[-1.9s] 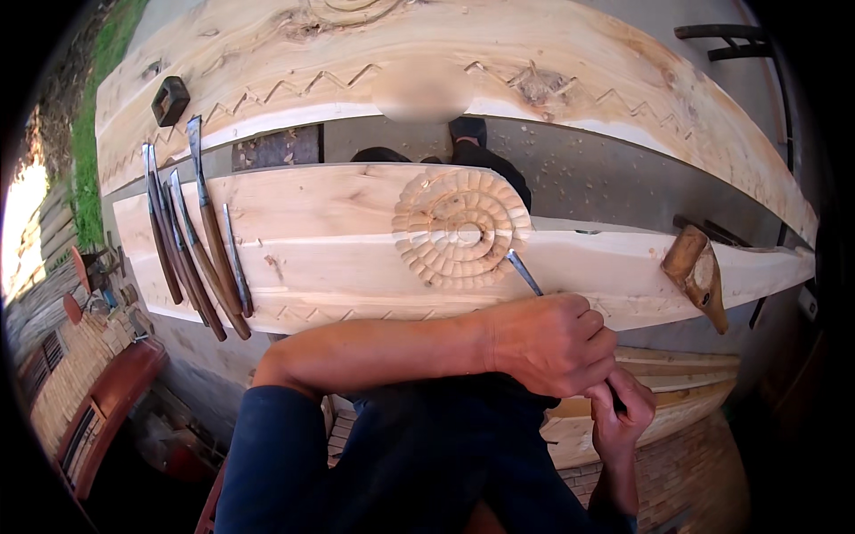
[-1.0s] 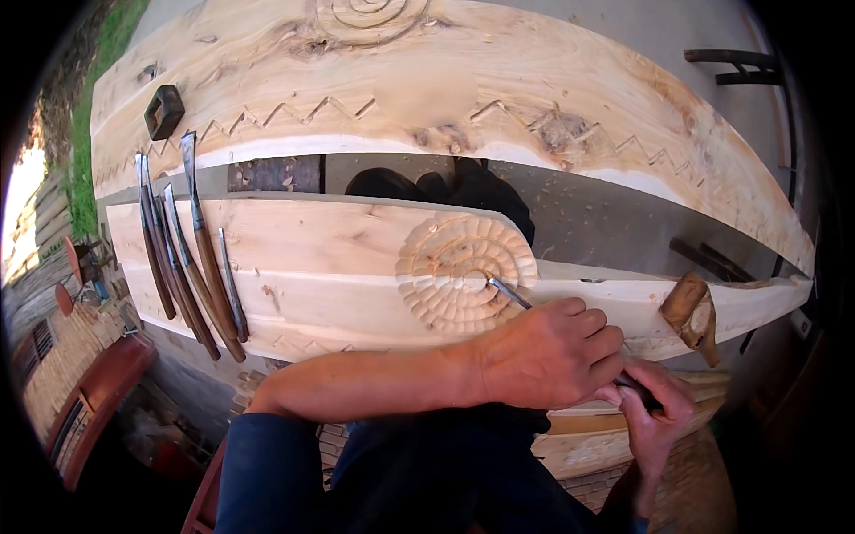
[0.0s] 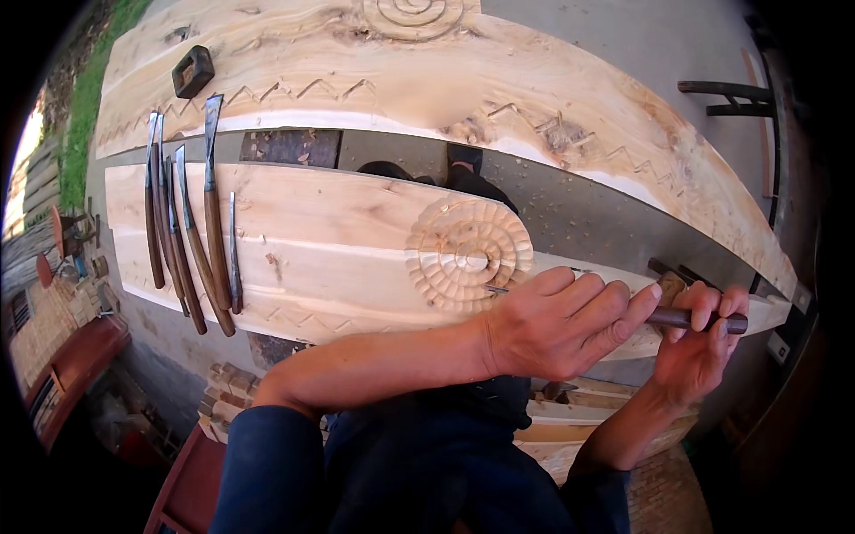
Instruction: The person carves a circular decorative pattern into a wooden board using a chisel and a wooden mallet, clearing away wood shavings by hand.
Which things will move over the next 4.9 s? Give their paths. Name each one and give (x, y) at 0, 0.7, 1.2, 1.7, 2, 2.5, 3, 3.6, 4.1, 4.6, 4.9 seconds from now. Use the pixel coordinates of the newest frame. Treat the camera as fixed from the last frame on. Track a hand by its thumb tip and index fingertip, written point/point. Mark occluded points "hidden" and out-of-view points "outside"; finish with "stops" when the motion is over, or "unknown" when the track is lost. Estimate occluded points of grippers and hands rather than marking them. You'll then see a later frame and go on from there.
narrow chisel with dark brown wooden handle: (621, 310) (615, 239) (603, 235) (600, 235) (597, 226) (609, 237) (643, 219) hidden (106, 99) (576, 72) (484, 98)
left hand: (605, 318)/(656, 280) (611, 255)/(646, 207) (610, 252)/(643, 201) (621, 234)/(631, 203) (616, 230)/(627, 200) (619, 257)/(652, 204) (626, 243)/(661, 192) (390, 273)/(382, 268) (387, 268)/(386, 260) (441, 147)/(440, 133) (494, 147)/(474, 109)
right hand: (722, 325)/(725, 297) (744, 190)/(724, 226) (730, 180)/(710, 223) (719, 169)/(703, 212) (711, 142)/(699, 180) (732, 168)/(720, 212) (762, 168)/(717, 157) unknown

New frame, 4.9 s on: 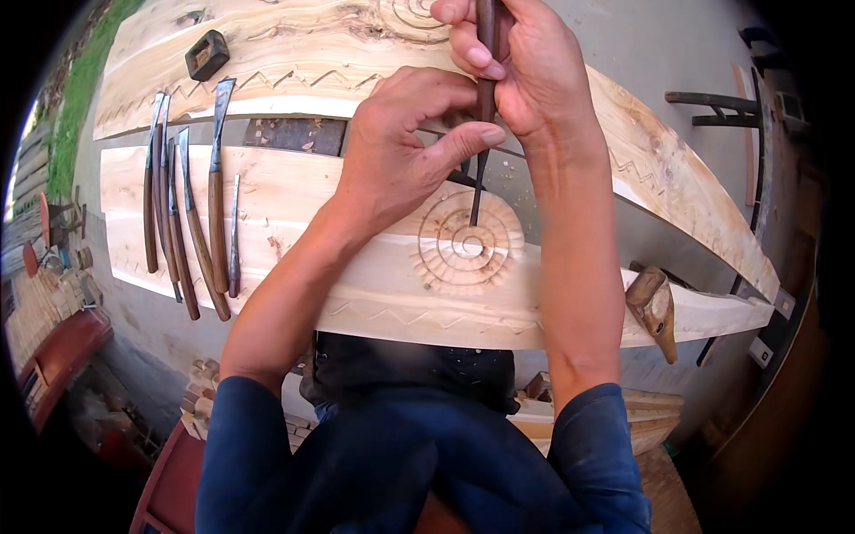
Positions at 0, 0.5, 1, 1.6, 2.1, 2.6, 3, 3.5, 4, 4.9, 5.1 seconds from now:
narrow chisel with dark brown wooden handle: (486, 96) (466, 118) (461, 127) (456, 124) (538, 120) (515, 131) (520, 131) (522, 117) (517, 121) (560, 133) (548, 132)
left hand: (492, 141)/(476, 105) (468, 144)/(459, 110) (462, 150)/(452, 121) (455, 152)/(446, 130) (514, 161)/(513, 137) (505, 166)/(499, 146) (508, 170)/(502, 147) (507, 171)/(495, 136) (498, 173)/(494, 135) (510, 180)/(508, 156) (510, 187)/(509, 159)
right hand: outside outside/(420, 2) outside/(415, 15) outside/(412, 17) outside/(558, 6) outside/(530, 5) outside/(537, 0) outside/(533, 11) outside/(526, 18) (627, 34)/(596, 39) (623, 29)/(585, 36)

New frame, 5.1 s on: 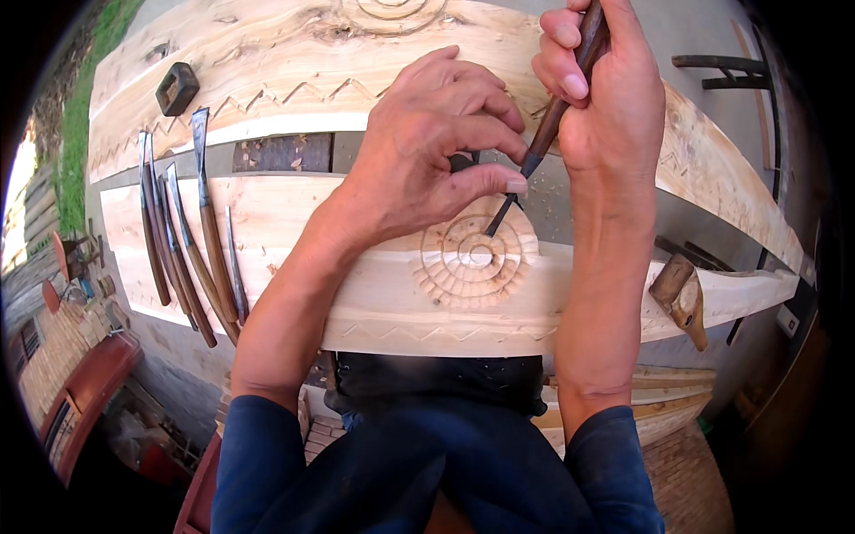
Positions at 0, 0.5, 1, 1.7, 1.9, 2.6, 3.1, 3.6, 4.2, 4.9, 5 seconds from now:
narrow chisel with dark brown wooden handle: (550, 120) (550, 117) (527, 120) (616, 152) (620, 158) (613, 167) (600, 160) (595, 159) (589, 158) (613, 162) (610, 160)
left hand: (514, 186)/(510, 155) (518, 186)/(511, 155) (504, 177)/(503, 131) (579, 190)/(575, 160) (577, 210)/(567, 175) (581, 214)/(561, 189) (575, 201)/(564, 181) (572, 202)/(545, 182) (560, 203)/(538, 187) (565, 210)/(563, 181) (565, 214)/(562, 181)
right hand: outside/(578, 2) outside outside/(537, 1) (712, 81)/(681, 74) (727, 92)/(689, 90) (729, 80)/(695, 97) (699, 70)/(668, 88) (700, 70)/(664, 85) (677, 68)/(642, 86) (720, 84)/(679, 96) (715, 77)/(673, 92)

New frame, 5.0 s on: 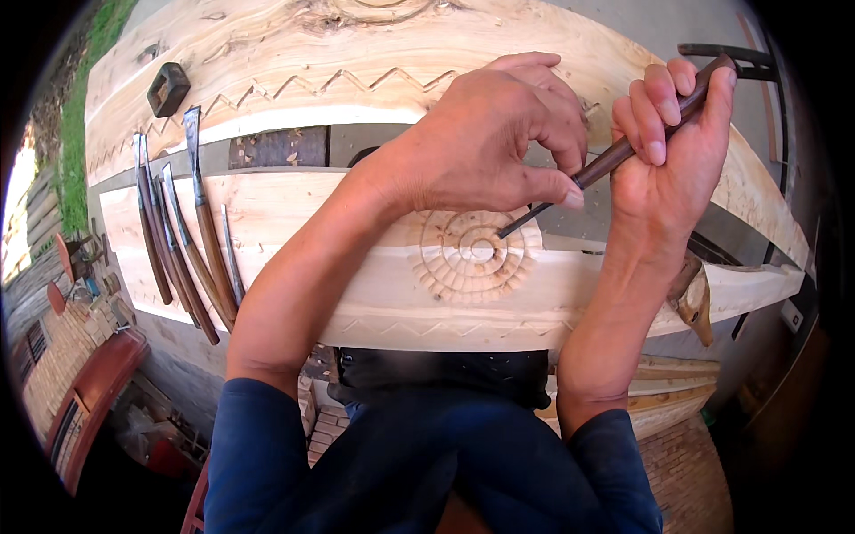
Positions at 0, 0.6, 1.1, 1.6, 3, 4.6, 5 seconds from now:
narrow chisel with dark brown wooden handle: (617, 152) (607, 166) (654, 243) (646, 248) (636, 244) (632, 243) (627, 236)
left hand: (570, 208)/(567, 173) (579, 202)/(571, 168) (650, 271)/(674, 232) (643, 263)/(668, 229) (662, 262)/(652, 237) (655, 260)/(651, 230) (663, 253)/(638, 239)
right hand: (727, 70)/(684, 83) (714, 92)/(668, 100) (772, 232)/(747, 227) (740, 248)/(740, 228) (710, 258)/(702, 227) (702, 253)/(694, 227) (696, 241)/(688, 216)

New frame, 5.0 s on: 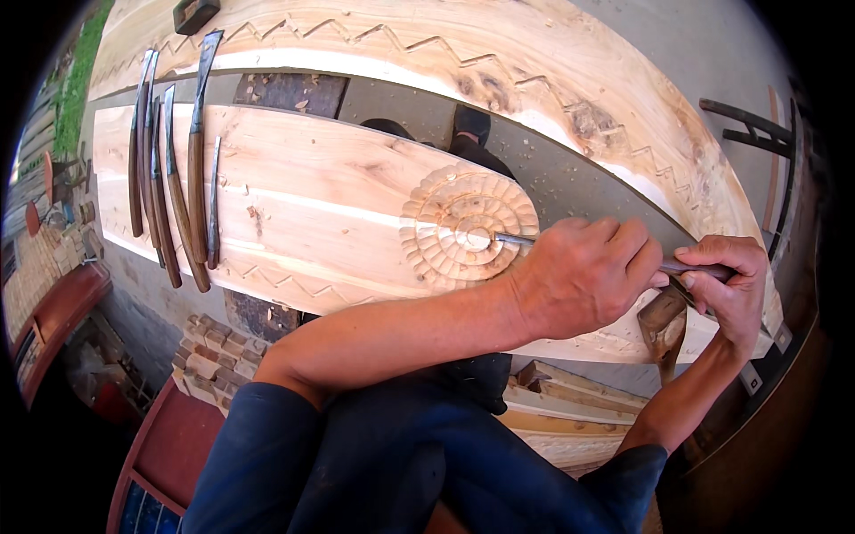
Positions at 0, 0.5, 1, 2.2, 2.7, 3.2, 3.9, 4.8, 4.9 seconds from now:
narrow chisel with dark brown wooden handle: (620, 258) (615, 250) (620, 271) (614, 249) (617, 269) (613, 219) (614, 268) (619, 261) (625, 256)
left hand: (653, 281)/(632, 262) (648, 271)/(637, 253) (650, 295)/(648, 266) (656, 269)/(652, 241) (649, 293)/(654, 261) (645, 236)/(650, 198) (657, 302)/(653, 257) (642, 277)/(672, 239) (644, 272)/(673, 234)
right hand: (684, 278)/(682, 253) (682, 269)/(680, 246) (681, 307)/(685, 276) (683, 274)/(682, 253) (677, 297)/(678, 273) (679, 215)/(673, 199) (673, 296)/(675, 272) (713, 278)/(706, 238) (754, 307)/(741, 240)

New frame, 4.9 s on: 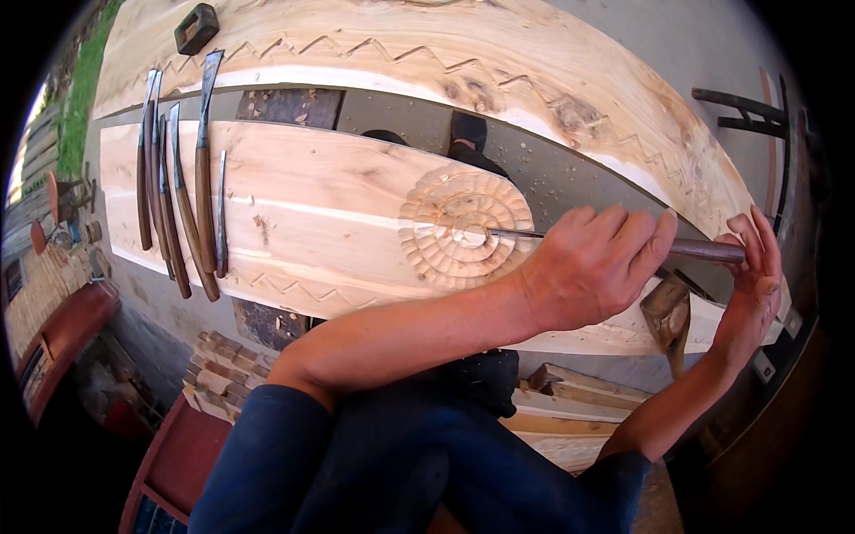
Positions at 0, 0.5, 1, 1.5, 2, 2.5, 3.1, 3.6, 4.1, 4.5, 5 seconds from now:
narrow chisel with dark brown wooden handle: (620, 243) (615, 242) (615, 235) (623, 239) (613, 302) (613, 275) (613, 240) (615, 254) (579, 250) (617, 284) (614, 281)
wooden mallet: (668, 318) (675, 322) (737, 315) (749, 299) (699, 308) (692, 318) (692, 319) (692, 319) (693, 313) stops
left hand: (641, 258)/(664, 217) (641, 258)/(660, 215) (641, 254)/(662, 211) (646, 250)/(669, 206) (625, 317)/(667, 289) (636, 294)/(664, 254) (631, 250)/(651, 210) (636, 275)/(663, 236) (611, 263)/(626, 228) (630, 307)/(665, 275) (635, 303)/(662, 269)
right hand: (754, 283)/(736, 219) (661, 337)/(695, 319) (753, 330)/(751, 274) (729, 281)/(749, 269) (684, 298)/(712, 287) (672, 310)/(699, 311) unknown

